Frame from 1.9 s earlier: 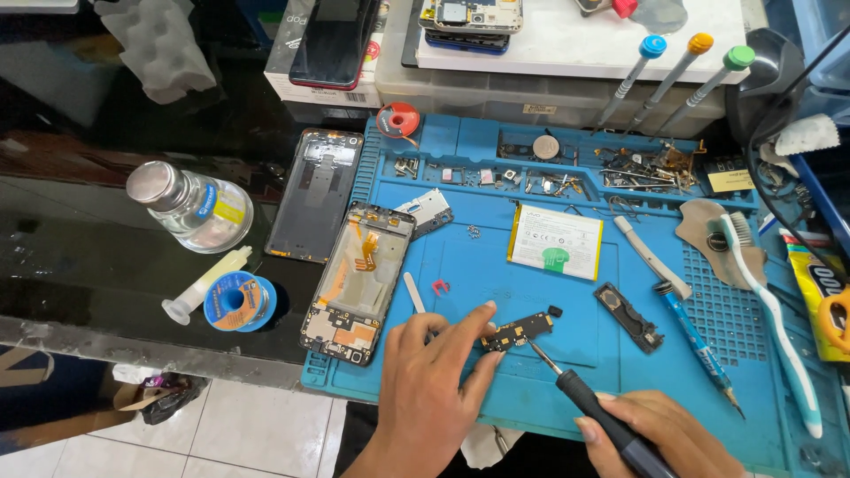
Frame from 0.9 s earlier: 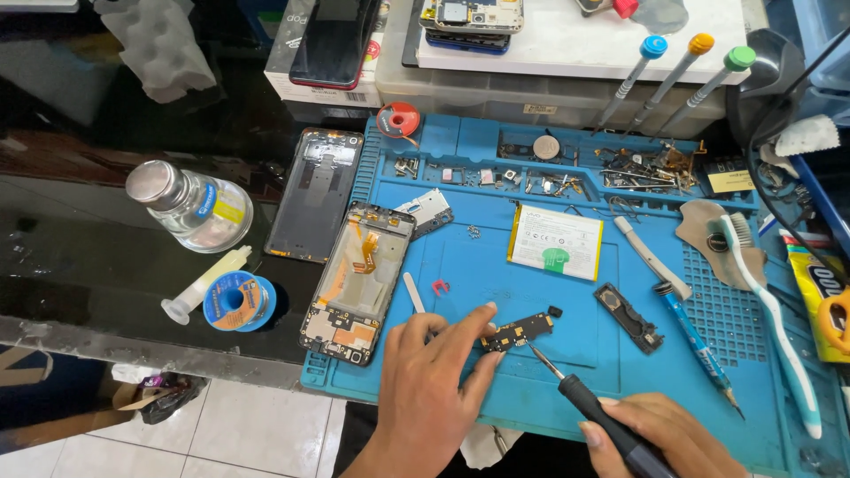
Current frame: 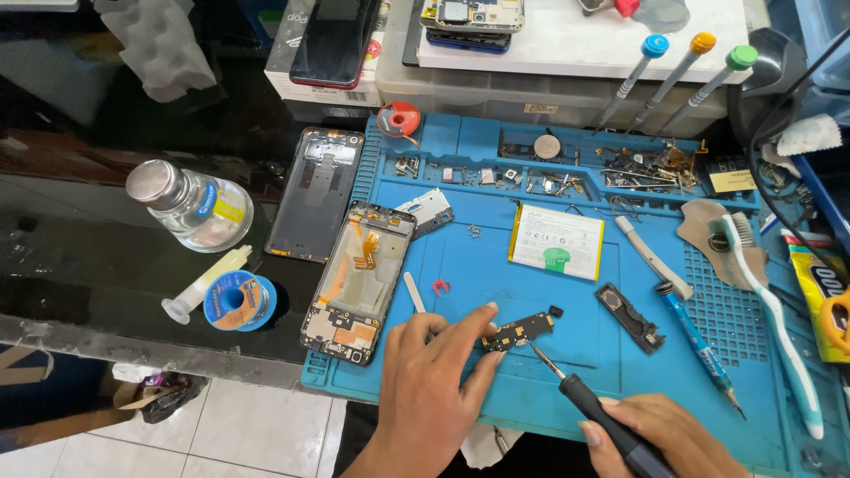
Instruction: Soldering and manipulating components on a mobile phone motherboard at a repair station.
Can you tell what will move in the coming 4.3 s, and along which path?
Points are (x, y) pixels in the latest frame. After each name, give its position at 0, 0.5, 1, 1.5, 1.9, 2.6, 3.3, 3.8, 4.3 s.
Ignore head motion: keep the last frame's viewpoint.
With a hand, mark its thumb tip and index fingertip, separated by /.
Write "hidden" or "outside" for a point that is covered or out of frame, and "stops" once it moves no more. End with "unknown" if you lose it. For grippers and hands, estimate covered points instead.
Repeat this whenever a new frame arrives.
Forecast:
soldering iron with dark handle: (603, 420) (603, 420) (604, 421) (601, 416) (599, 415) (608, 417) (624, 416) (625, 417) (650, 413)
left hand: (500, 353)/(493, 308) (501, 354)/(492, 307) (500, 354)/(493, 307) (500, 355)/(493, 308) (501, 355)/(494, 308) (500, 354)/(496, 320) (497, 342)/(492, 320) (492, 348)/(498, 306) (501, 350)/(502, 332)
right hand: (583, 426)/(597, 393) (582, 425)/(597, 396) (584, 428)/(599, 396) (584, 424)/(598, 390) (583, 421)/(595, 393) (591, 417)/(609, 394) (613, 422)/(632, 396) (615, 426)/(632, 395) (643, 427)/(659, 402)

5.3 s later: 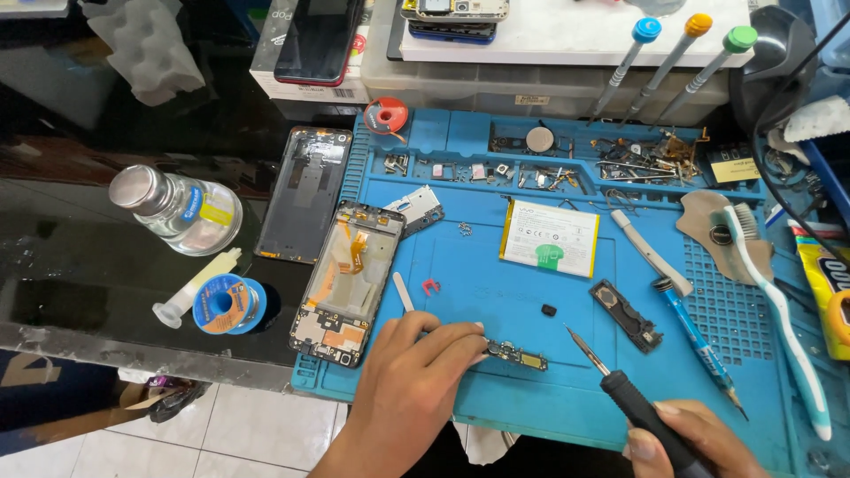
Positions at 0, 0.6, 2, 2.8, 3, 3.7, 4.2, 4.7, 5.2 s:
soldering iron with dark handle: (641, 417) (642, 417) (647, 422) hidden hidden (730, 413) (707, 399) stops
small black circuit board: (513, 355) (511, 360) (513, 353) (499, 326) stops
metal tweezers: (404, 293) (404, 293) (404, 293) (404, 293) (404, 293) (444, 367) (449, 369) (477, 284) (467, 254)
left hand: (480, 349)/(482, 339) (474, 351)/(485, 346) (527, 370)/(515, 304) (685, 328)/(691, 328) (683, 302)/(700, 284) (409, 340)/(428, 341) (411, 336)/(418, 346) (469, 315)/(475, 306) (486, 283)/(484, 282)

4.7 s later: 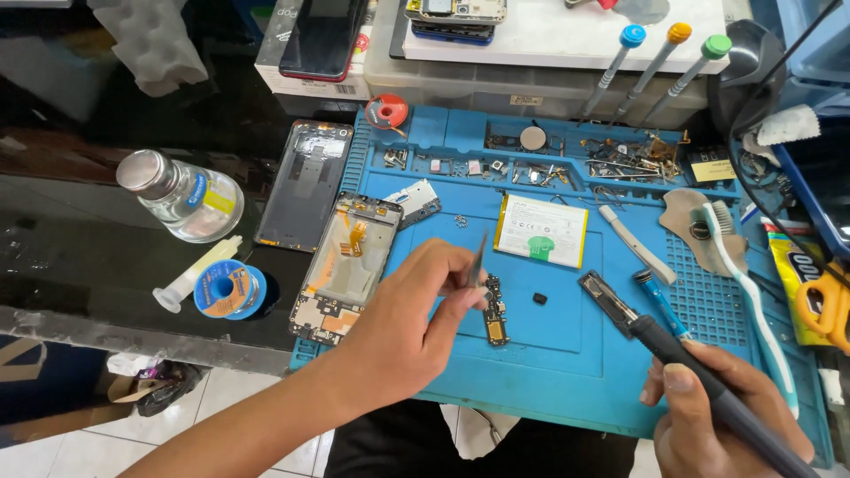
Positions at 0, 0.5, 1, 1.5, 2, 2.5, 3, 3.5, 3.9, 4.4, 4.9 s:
soldering iron with dark handle: (693, 374) (692, 373) (691, 374) (688, 374) (687, 373) (689, 373) (677, 387) (635, 397) stops
small black circuit board: (494, 312) (494, 312) (500, 344) (495, 334) stops
metal tweezers: (477, 267) (474, 239) (489, 270) (479, 279) stops
left hand: (471, 292)/(476, 285) (485, 267)/(483, 266) (500, 302)/(497, 295) (493, 308)/(491, 298) (487, 305)/(486, 295) (491, 312)/(492, 307) (495, 314)/(495, 306) stops
right hand: (676, 352)/(689, 341) (673, 353)/(685, 344) (671, 350)/(687, 343) (670, 355)/(684, 345) (668, 351)/(683, 344) (668, 356)/(684, 346) (655, 378)/(669, 360) (602, 400)/(608, 373) (594, 398)/(602, 371) stops

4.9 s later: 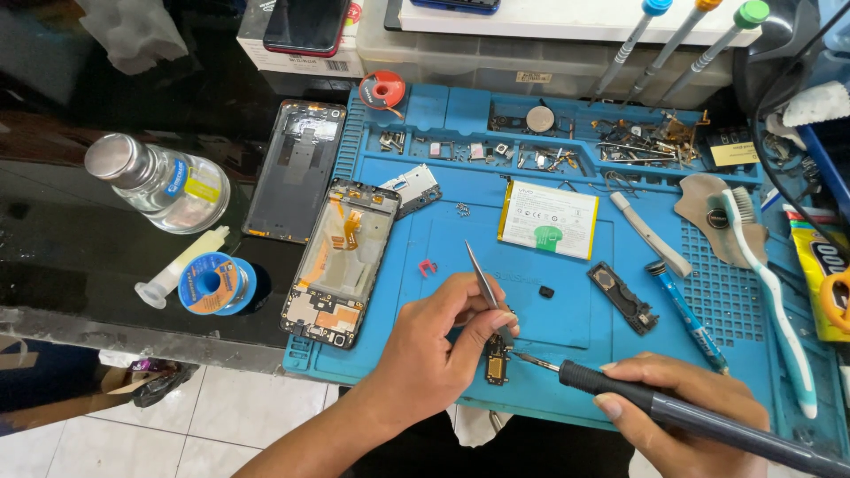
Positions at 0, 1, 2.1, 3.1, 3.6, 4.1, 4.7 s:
soldering iron with dark handle: (641, 396) (668, 405) (686, 396) (646, 378) (657, 361) (655, 344) (655, 346)
metal tweezers: (486, 291) (456, 330) (485, 266) (475, 273) stops
left hand: (501, 316)/(503, 303) (468, 348)/(479, 335) (510, 298)/(513, 269) (513, 292)/(501, 287) stops
right hand: (601, 397)/(609, 369) (636, 405)/(643, 376) (656, 391)/(659, 366) (601, 373)/(613, 342) (614, 358)/(617, 331) (609, 332)/(610, 317) (609, 337)/(611, 321)

